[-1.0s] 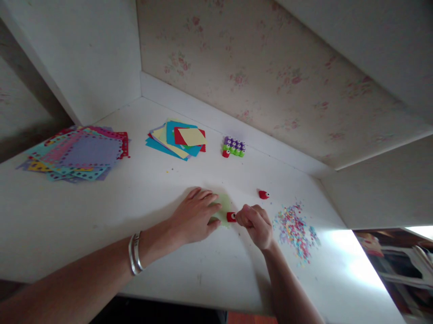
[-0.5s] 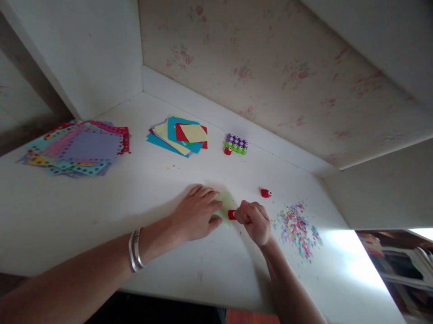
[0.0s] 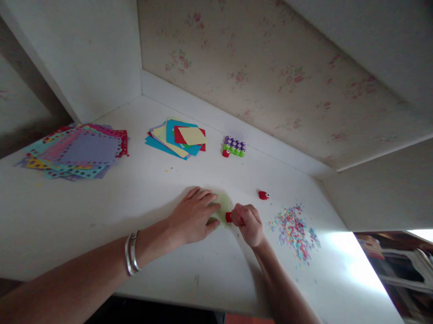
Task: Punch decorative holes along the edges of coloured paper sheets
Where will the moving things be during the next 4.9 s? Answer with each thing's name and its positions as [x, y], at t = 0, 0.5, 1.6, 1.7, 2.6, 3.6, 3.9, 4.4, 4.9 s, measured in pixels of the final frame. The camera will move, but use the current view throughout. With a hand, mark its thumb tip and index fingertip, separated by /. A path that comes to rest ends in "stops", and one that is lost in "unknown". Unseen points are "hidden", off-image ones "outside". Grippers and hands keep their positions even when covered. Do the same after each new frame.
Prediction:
light green paper sheet: [222, 209] [222, 209] [222, 209] [222, 209] [222, 209] [211, 210] [212, 207] [216, 203] [216, 203]
red craft punch: [230, 217] [231, 219] [295, 226] [298, 226] [271, 196] stops
red craft punch: [225, 153] [225, 153] [225, 153] [225, 153] [225, 153] [229, 165] [235, 199] [236, 208] [233, 208]
left hand: [219, 222]/[222, 211] [218, 223]/[223, 210] [214, 210]/[217, 201] [212, 209]/[217, 200] [212, 209]/[216, 200] [205, 207]/[218, 193] [202, 206]/[216, 185] [214, 199]/[211, 176] [215, 200]/[211, 177]
right hand: [237, 203]/[244, 226] [252, 202]/[255, 223] [301, 232]/[296, 223] [303, 231]/[298, 224] [274, 197]/[275, 197] [230, 164]/[227, 159] [236, 201]/[234, 193] [241, 215]/[240, 208] [239, 215]/[238, 208]

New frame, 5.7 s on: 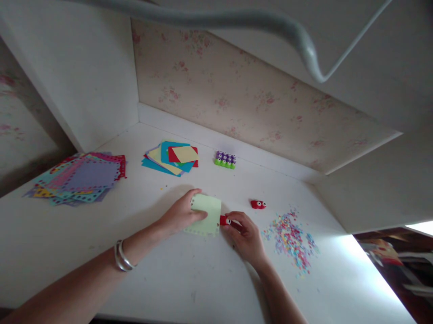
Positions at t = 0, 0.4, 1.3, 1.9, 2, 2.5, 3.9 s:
red craft punch: [225, 221] [223, 221] [222, 221] [215, 224] [215, 225] [215, 223] [204, 222]
left hand: [206, 213]/[202, 191] [205, 214]/[202, 192] [205, 214]/[201, 192] [206, 216]/[209, 198] [207, 217]/[209, 204] [206, 230]/[213, 219] [207, 232]/[212, 223]
right hand: [227, 226]/[226, 220] [225, 227]/[224, 221] [226, 225]/[222, 219] [228, 225]/[222, 220] [227, 227]/[221, 221] [226, 227]/[219, 222] [220, 201]/[230, 222]

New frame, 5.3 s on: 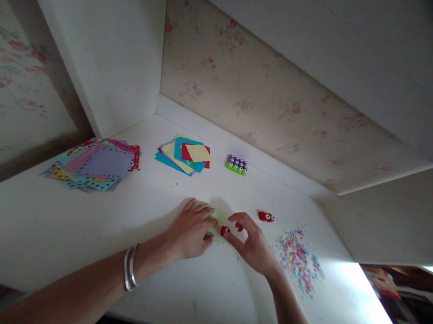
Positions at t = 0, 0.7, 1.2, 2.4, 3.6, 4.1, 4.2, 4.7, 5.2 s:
red craft punch: [225, 231] [272, 245] [287, 226] hidden hidden [277, 221] stops
green craft punch: [244, 172] [244, 172] [244, 172] [244, 172] [239, 189] [229, 228] [229, 229] [231, 229] [233, 227]
left hand: [214, 236]/[219, 225] [210, 231]/[218, 225] [211, 231]/[218, 224] [212, 232]/[219, 225] [202, 220]/[213, 202] [212, 227]/[220, 208] [213, 228]/[220, 208] [217, 225]/[219, 206] [216, 224]/[217, 202]
right hand: [227, 233]/[228, 224] [276, 249]/[270, 241] [290, 229]/[283, 224] [274, 226]/[263, 213] [241, 191]/[238, 189] [237, 235]/[233, 224] [238, 237]/[235, 225] [234, 235]/[232, 227] [238, 234]/[237, 227]

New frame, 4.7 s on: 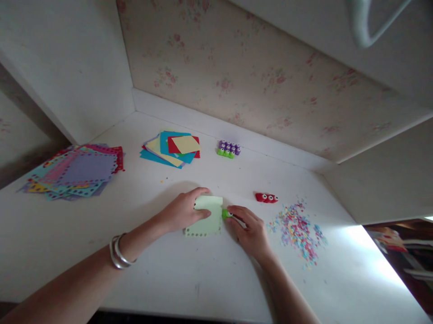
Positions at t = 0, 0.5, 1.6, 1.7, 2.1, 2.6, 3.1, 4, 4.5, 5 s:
green craft punch: [227, 214] [227, 211] [218, 217] [218, 217] [218, 217] [218, 218] [218, 219] [220, 218] [234, 212] [284, 189]
left hand: [210, 212]/[211, 193] [209, 211]/[208, 190] [209, 228]/[215, 214] [209, 228]/[216, 214] [210, 229]/[215, 216] [210, 227]/[216, 215] [211, 227]/[215, 215] [212, 229]/[218, 215] [211, 227]/[216, 214] [210, 225]/[215, 213]
right hand: [229, 219]/[226, 212] [232, 217]/[230, 211] [228, 222]/[222, 216] [228, 222]/[222, 216] [230, 222]/[222, 217] [230, 223]/[222, 219] [230, 225]/[221, 220] [223, 221]/[221, 214] [235, 215]/[233, 210] [283, 187]/[285, 184]

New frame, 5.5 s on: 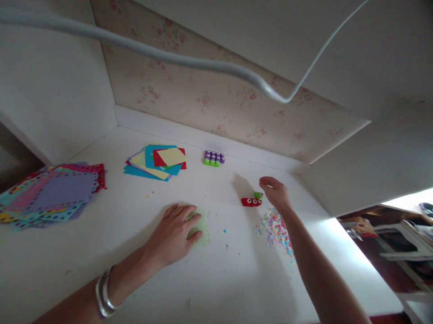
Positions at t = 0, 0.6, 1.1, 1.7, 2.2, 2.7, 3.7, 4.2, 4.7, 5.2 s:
light green paper sheet: [200, 227] [192, 229] [188, 227] [190, 232] [189, 236] [195, 233] stops
green craft punch: [216, 164] [220, 169] [214, 199] [210, 216] [203, 222] [201, 223] [200, 224] [204, 224] [222, 224] [256, 193]
left hand: [199, 231]/[202, 219] [188, 223]/[191, 210] [188, 215]/[192, 208] [192, 217]/[193, 216] [192, 219]/[195, 212] [195, 235]/[198, 220] [195, 236]/[198, 220] [195, 237]/[198, 221] [194, 236]/[198, 217] [195, 234]/[199, 217]
right hand: [261, 184]/[258, 181] [222, 169]/[217, 165] [217, 201]/[211, 197] [214, 220]/[210, 213] [208, 228]/[200, 220] [210, 228]/[202, 223] [208, 230]/[197, 224] [208, 226]/[202, 223] [225, 226]/[220, 223] [259, 192]/[256, 188]

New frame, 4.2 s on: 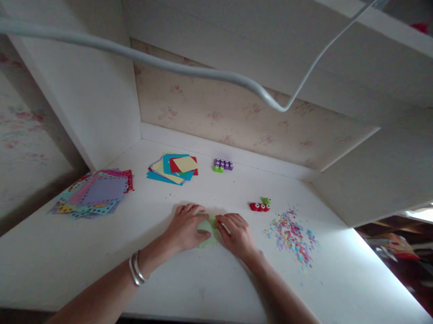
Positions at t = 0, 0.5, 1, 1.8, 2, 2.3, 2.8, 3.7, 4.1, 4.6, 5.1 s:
green craft punch: [216, 222] [232, 224] [264, 197] [259, 199] stops
green craft punch: [221, 169] [221, 169] [221, 169] [221, 169] [222, 173] [225, 190] [225, 213] [217, 217] [216, 219] stops
left hand: [208, 234]/[210, 221] [207, 234]/[210, 217] [208, 232]/[211, 217] [203, 225]/[207, 212] [201, 225]/[206, 211] [199, 224]/[203, 217] [208, 219]/[209, 216] [207, 224]/[210, 212] [209, 226]/[210, 221] stops
right hand: [219, 225]/[214, 222] [235, 226]/[230, 223] [267, 196]/[264, 194] [222, 175]/[216, 166] [226, 173]/[220, 169] [227, 189]/[224, 187] [228, 216]/[226, 211] [224, 222]/[216, 215] [224, 223]/[216, 219] [224, 224]/[217, 219] [221, 219]/[218, 221]

